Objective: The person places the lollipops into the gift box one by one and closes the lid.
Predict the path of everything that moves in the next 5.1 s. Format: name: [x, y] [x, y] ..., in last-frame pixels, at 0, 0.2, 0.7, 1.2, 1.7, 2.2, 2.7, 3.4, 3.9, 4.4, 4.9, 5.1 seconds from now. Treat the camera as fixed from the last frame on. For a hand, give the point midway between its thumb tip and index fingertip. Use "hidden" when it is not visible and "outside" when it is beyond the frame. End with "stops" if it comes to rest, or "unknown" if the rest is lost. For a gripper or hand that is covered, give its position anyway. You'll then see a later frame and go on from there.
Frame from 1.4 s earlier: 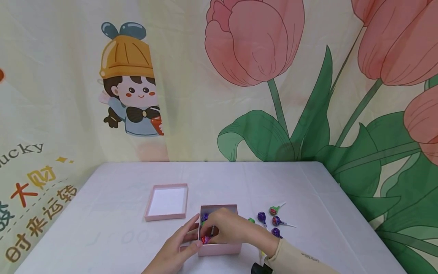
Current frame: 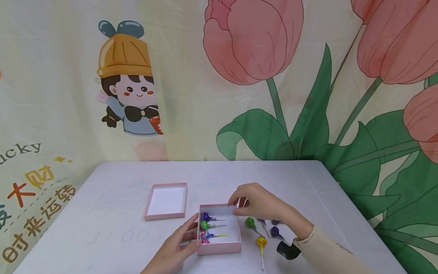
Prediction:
green and red lollipop: [273, 210] [273, 210] [273, 210] [273, 209] [273, 209] [274, 208] [274, 206] [267, 204] [257, 203] [251, 204] [241, 203] [236, 204]
right hand: [220, 208] [234, 202] [257, 199] [260, 205] [259, 209] [260, 208] [260, 206] [253, 204] [244, 203] [237, 204] [228, 204] [223, 204]

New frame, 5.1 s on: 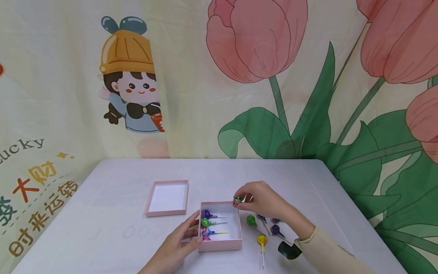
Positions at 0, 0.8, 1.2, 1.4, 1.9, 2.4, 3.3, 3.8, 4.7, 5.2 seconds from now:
green and red lollipop: [237, 202] [220, 205] [217, 205] [215, 206] [215, 210] [213, 213] [212, 217] stops
right hand: [224, 202] [208, 206] [205, 205] [202, 205] [203, 208] [201, 211] [200, 214] [200, 215] [201, 214] [219, 203]

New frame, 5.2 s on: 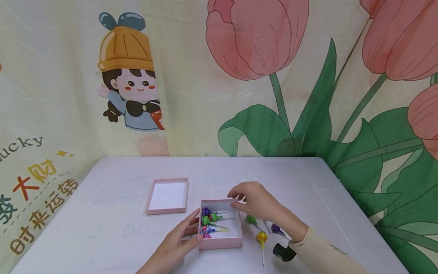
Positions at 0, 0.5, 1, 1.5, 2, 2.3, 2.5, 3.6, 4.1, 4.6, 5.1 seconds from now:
blue and red lollipop: [276, 215] [276, 215] [276, 215] [276, 215] [276, 215] [277, 215] [276, 215] [253, 201] [236, 199] [222, 204] [214, 209]
right hand: [219, 200] [244, 200] [260, 209] [263, 214] [264, 215] [264, 215] [263, 216] [240, 203] [223, 200] [210, 205] [203, 209]

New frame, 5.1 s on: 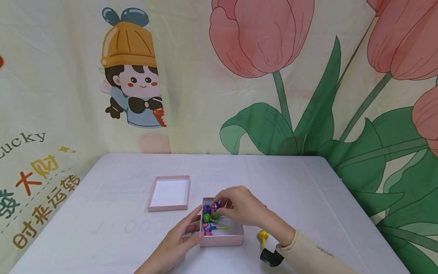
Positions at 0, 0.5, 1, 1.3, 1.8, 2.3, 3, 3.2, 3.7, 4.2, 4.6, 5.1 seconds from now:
blue and red lollipop: [216, 206] [214, 213] [213, 217] [214, 218] [214, 220] [213, 222] stops
right hand: [204, 206] [203, 212] [201, 216] [202, 217] [202, 218] [203, 220] [203, 221] [205, 216] [229, 201] [247, 204] [250, 206] [250, 209]

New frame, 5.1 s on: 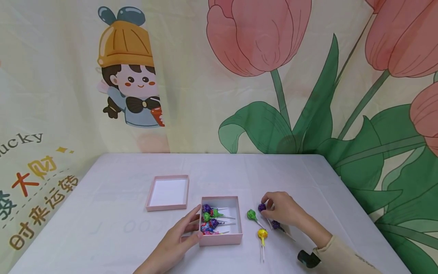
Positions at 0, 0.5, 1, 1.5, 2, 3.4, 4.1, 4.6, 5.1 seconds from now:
purple lollipop: [262, 207] [260, 208] [258, 208] [257, 209] [251, 200] [218, 207] [215, 222] [215, 227] [214, 228]
right hand: [249, 208] [246, 208] [244, 207] [243, 208] [237, 200] [205, 206] [203, 222] [202, 228] [201, 228]

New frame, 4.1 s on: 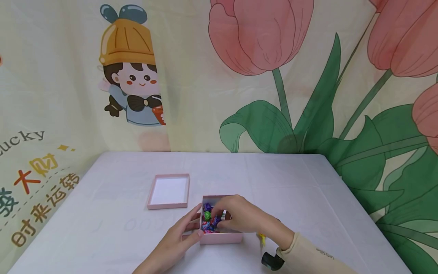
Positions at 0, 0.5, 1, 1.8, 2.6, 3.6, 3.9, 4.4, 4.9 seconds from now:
purple lollipop: [277, 223] [277, 223] [277, 223] [277, 223] [277, 223] [277, 223] [276, 222] [276, 221] [266, 208]
right hand: [203, 221] [202, 226] [202, 226] [207, 220] [253, 207] [261, 222] [261, 223] [261, 222] [250, 209]

